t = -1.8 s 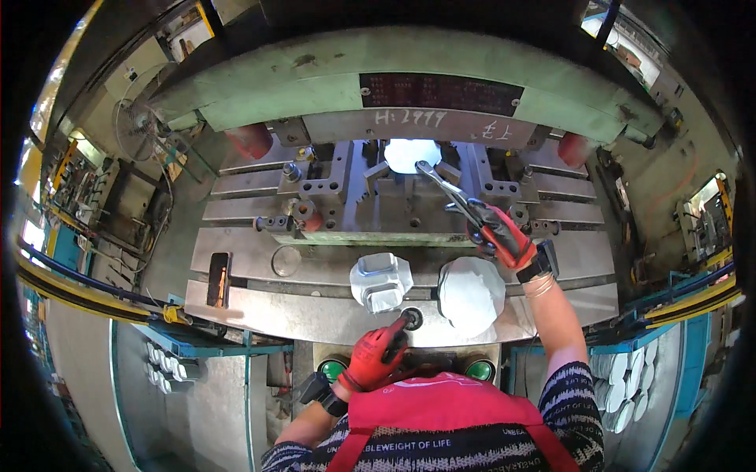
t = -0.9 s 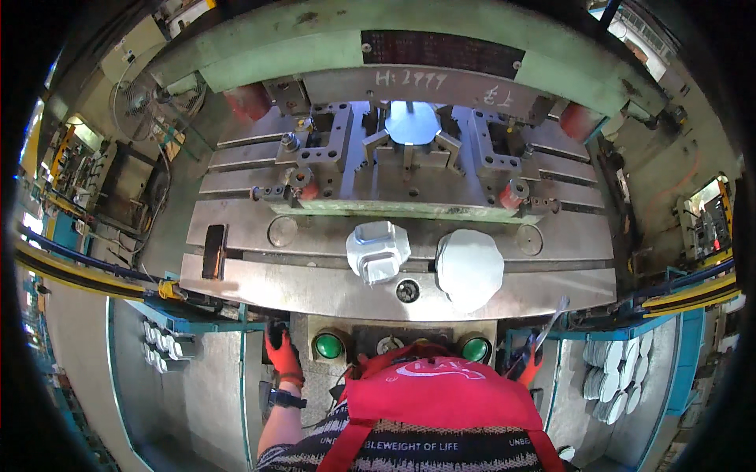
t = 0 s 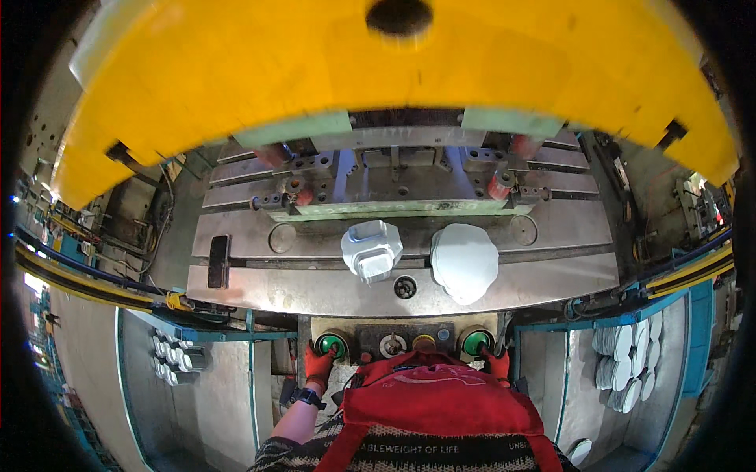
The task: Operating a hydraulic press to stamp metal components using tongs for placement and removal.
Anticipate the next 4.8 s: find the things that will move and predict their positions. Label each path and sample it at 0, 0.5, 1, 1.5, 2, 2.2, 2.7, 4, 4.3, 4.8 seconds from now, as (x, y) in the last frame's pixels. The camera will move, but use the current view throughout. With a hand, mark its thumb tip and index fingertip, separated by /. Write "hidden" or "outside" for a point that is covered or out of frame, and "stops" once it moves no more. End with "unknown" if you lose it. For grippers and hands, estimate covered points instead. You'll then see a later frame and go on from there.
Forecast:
metal tongs: hidden hidden hidden hidden hidden hidden (538, 322) (439, 197) (426, 175) (426, 167)
sheet metal workpiece: (400, 127) (400, 127) (400, 127) (407, 134) (380, 201) (381, 244) (372, 246) stops
sheet metal workpiece: (464, 261) (464, 261) (464, 261) (464, 261) (464, 261) (464, 261) (464, 261) (409, 134) (398, 128) (398, 126)
left hand: (332, 351)/(312, 340) (334, 348)/(313, 336) (322, 213)/(315, 189) (397, 131)/(396, 110) (362, 218)/(364, 192) (364, 251)/(365, 226) (407, 300)/(422, 265) (400, 314)/(402, 280) (383, 314)/(379, 282) (386, 313)/(386, 280)
right hand: (482, 348)/(491, 343) (483, 348)/(492, 345) (481, 351)/(490, 345) (483, 355)/(490, 351) (493, 360)/(493, 354) (507, 359)/(509, 357) (541, 344)/(529, 342) (456, 224)/(441, 218) (440, 196)/(427, 190) (439, 184)/(426, 182)

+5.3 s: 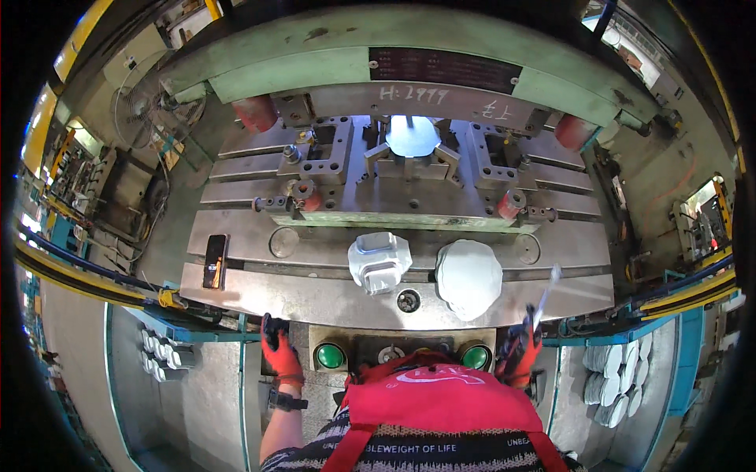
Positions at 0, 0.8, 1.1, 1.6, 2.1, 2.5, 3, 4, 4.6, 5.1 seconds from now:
metal tongs: (540, 309) hidden hidden hidden hidden hidden hidden (489, 330) (487, 324) (462, 251)
sheet metal workpiece: (413, 136) (413, 136) (413, 136) (413, 136) (413, 136) (420, 143) (386, 220) (379, 260) stops
sheet metal workpiece: (469, 277) (469, 277) (469, 277) (469, 277) (469, 277) (469, 277) (469, 277) (469, 277) (474, 268) (443, 183)
left hand: (280, 330)/(264, 316) (327, 361)/(306, 348) (330, 359)/(308, 347) (321, 364)/(305, 354) (383, 166)/(384, 141) (410, 138)/(413, 117) (371, 235)/(378, 208) (457, 341)/(468, 310) (461, 343)/(466, 308) (435, 348)/(442, 312)
right hand: (516, 326)/(528, 311) (474, 364)/(488, 361) (476, 362)/(488, 359) (477, 363)/(488, 357) (476, 364)/(484, 361) (476, 368)/(487, 361) (503, 371)/(506, 368) (500, 349)/(489, 341) (492, 351)/(482, 343) (473, 277)/(455, 275)

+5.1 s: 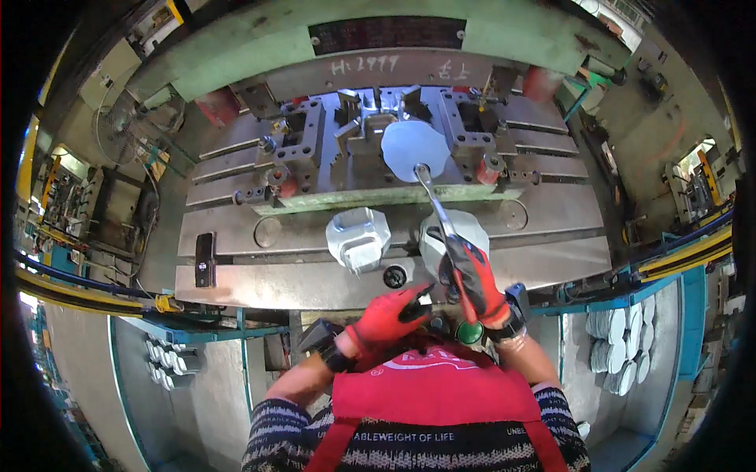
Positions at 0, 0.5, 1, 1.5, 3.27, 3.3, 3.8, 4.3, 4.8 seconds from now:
metal tongs: (442, 217) (396, 161) (405, 154) (534, 313) hidden hidden hidden hidden (528, 333)
sheet metal workpiece: (415, 150) (384, 110) (385, 108) (381, 112) (381, 112) (381, 112) (395, 114) (367, 183) (366, 234)
left hand: (426, 322)/(430, 284) (390, 317)/(387, 286) (388, 318)/(386, 287) (283, 338)/(273, 333) (295, 236)/(282, 220) (301, 210)/(288, 186) (384, 118)/(383, 100) (348, 200)/(352, 173) (355, 244)/(361, 214)
right hand: (455, 244)/(437, 244) (402, 174)/(390, 173) (417, 172)/(411, 183) (518, 320)/(526, 316) (475, 337)/(486, 332) (475, 337)/(485, 331) (476, 340)/(484, 335) (482, 334)/(486, 332) (524, 341)/(521, 338)

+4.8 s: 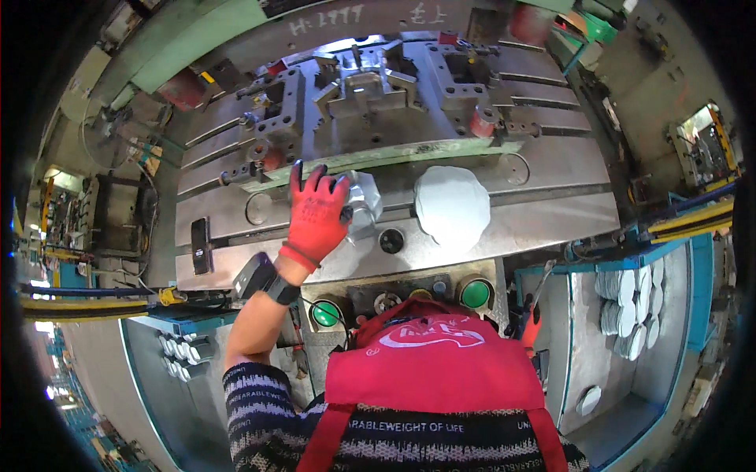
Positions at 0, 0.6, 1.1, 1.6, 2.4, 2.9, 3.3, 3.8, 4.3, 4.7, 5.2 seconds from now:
metal tongs: (536, 295) (490, 256) (482, 259) (446, 179) (386, 114) (515, 215) hidden hidden hidden hidden hidden
sheet metal workpiece: (452, 206) (452, 206) (456, 202) (405, 110) (366, 70) (364, 75) (364, 75) (364, 75) (364, 75) (364, 75) (375, 74)
left hand: (346, 212)/(348, 181) (453, 279)/(460, 239) (459, 273)/(459, 235) (432, 282)/(434, 240) (384, 279)/(380, 249) (281, 290)/(262, 279) (326, 321)/(315, 315) (330, 320)/(318, 314) (334, 318)/(321, 314) (287, 275)/(278, 275) (357, 85)/(357, 66)
right hand: (532, 305)/(529, 300) (498, 280)/(487, 269) (489, 282)/(477, 278) (456, 214)/(439, 212) (393, 126)/(378, 123) (496, 249)/(505, 226) (487, 302)/(495, 298) (484, 299)/(493, 294) (480, 304)/(492, 295) (482, 302)/(492, 294) (484, 306)/(488, 303)

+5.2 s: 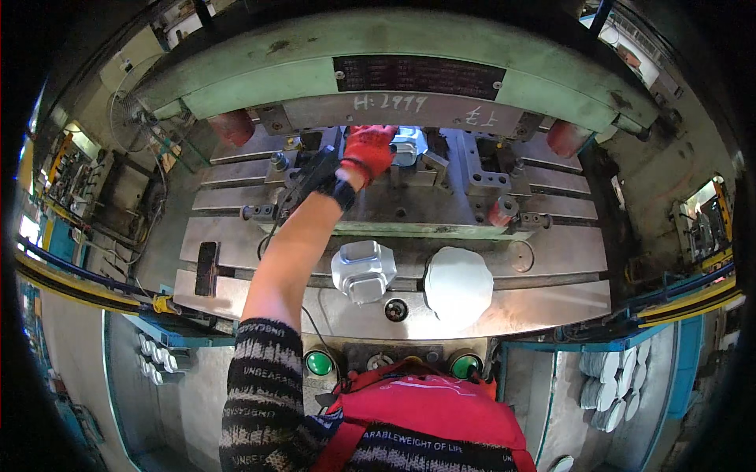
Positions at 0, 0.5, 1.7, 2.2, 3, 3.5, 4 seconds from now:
metal tongs: hidden hidden hidden (533, 363) (474, 343) (473, 339) (467, 344)
sheet metal workpiece: (404, 145) (388, 151) (366, 199) (370, 266) (357, 265) stops
left hand: (386, 153)/(388, 133) (371, 151)/(372, 138) (357, 210)/(353, 181) (361, 278)/(366, 247) (460, 346)/(461, 327) (448, 356)/(459, 322) (446, 354)/(460, 323)
right hand: (468, 374)/(473, 371) (471, 376)/(478, 371) (478, 371)/(485, 366) (519, 379)/(516, 374) (482, 362)/(471, 353) (484, 365)/(471, 360) (477, 367)/(467, 366)

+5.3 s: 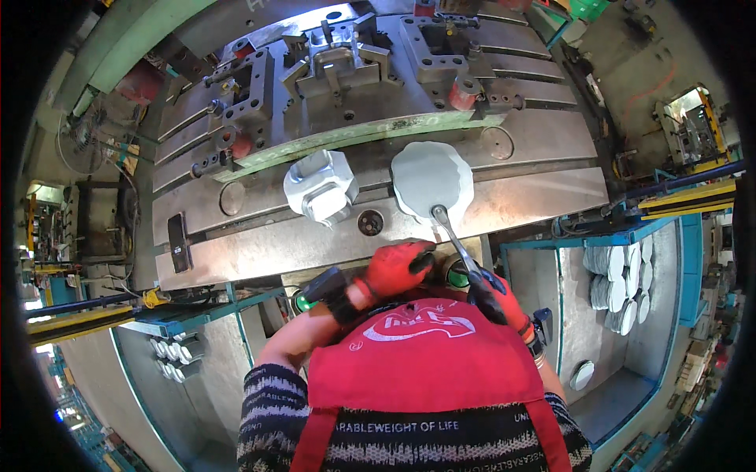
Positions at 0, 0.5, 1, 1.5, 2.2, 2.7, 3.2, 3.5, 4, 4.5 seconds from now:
metal tongs: (462, 251) (486, 259) (480, 247) (473, 239) (464, 243) (471, 232) (438, 168) (373, 100) (351, 76) (355, 73)
sheet metal workpiece: (432, 182) (432, 182) (432, 182) (432, 182) (432, 182) (448, 184) (411, 112) (353, 60) (342, 47) (344, 46)
left hand: (429, 267)/(433, 241) (404, 205)/(407, 167) (390, 209)/(405, 175) (389, 210)/(403, 174) (390, 209)/(402, 173) (404, 205)/(399, 180) (400, 248)/(400, 225) (381, 262)/(380, 237) (384, 266)/(381, 241) (387, 266)/(383, 242)
right hand: (475, 278)/(466, 277) (495, 281)/(480, 274) (499, 277)/(485, 283) (495, 266)/(478, 275) (483, 269)/(472, 279) (486, 263)/(466, 257) (463, 194)/(443, 212) (390, 111)/(377, 126) (364, 86)/(362, 97) (368, 84)/(363, 90)

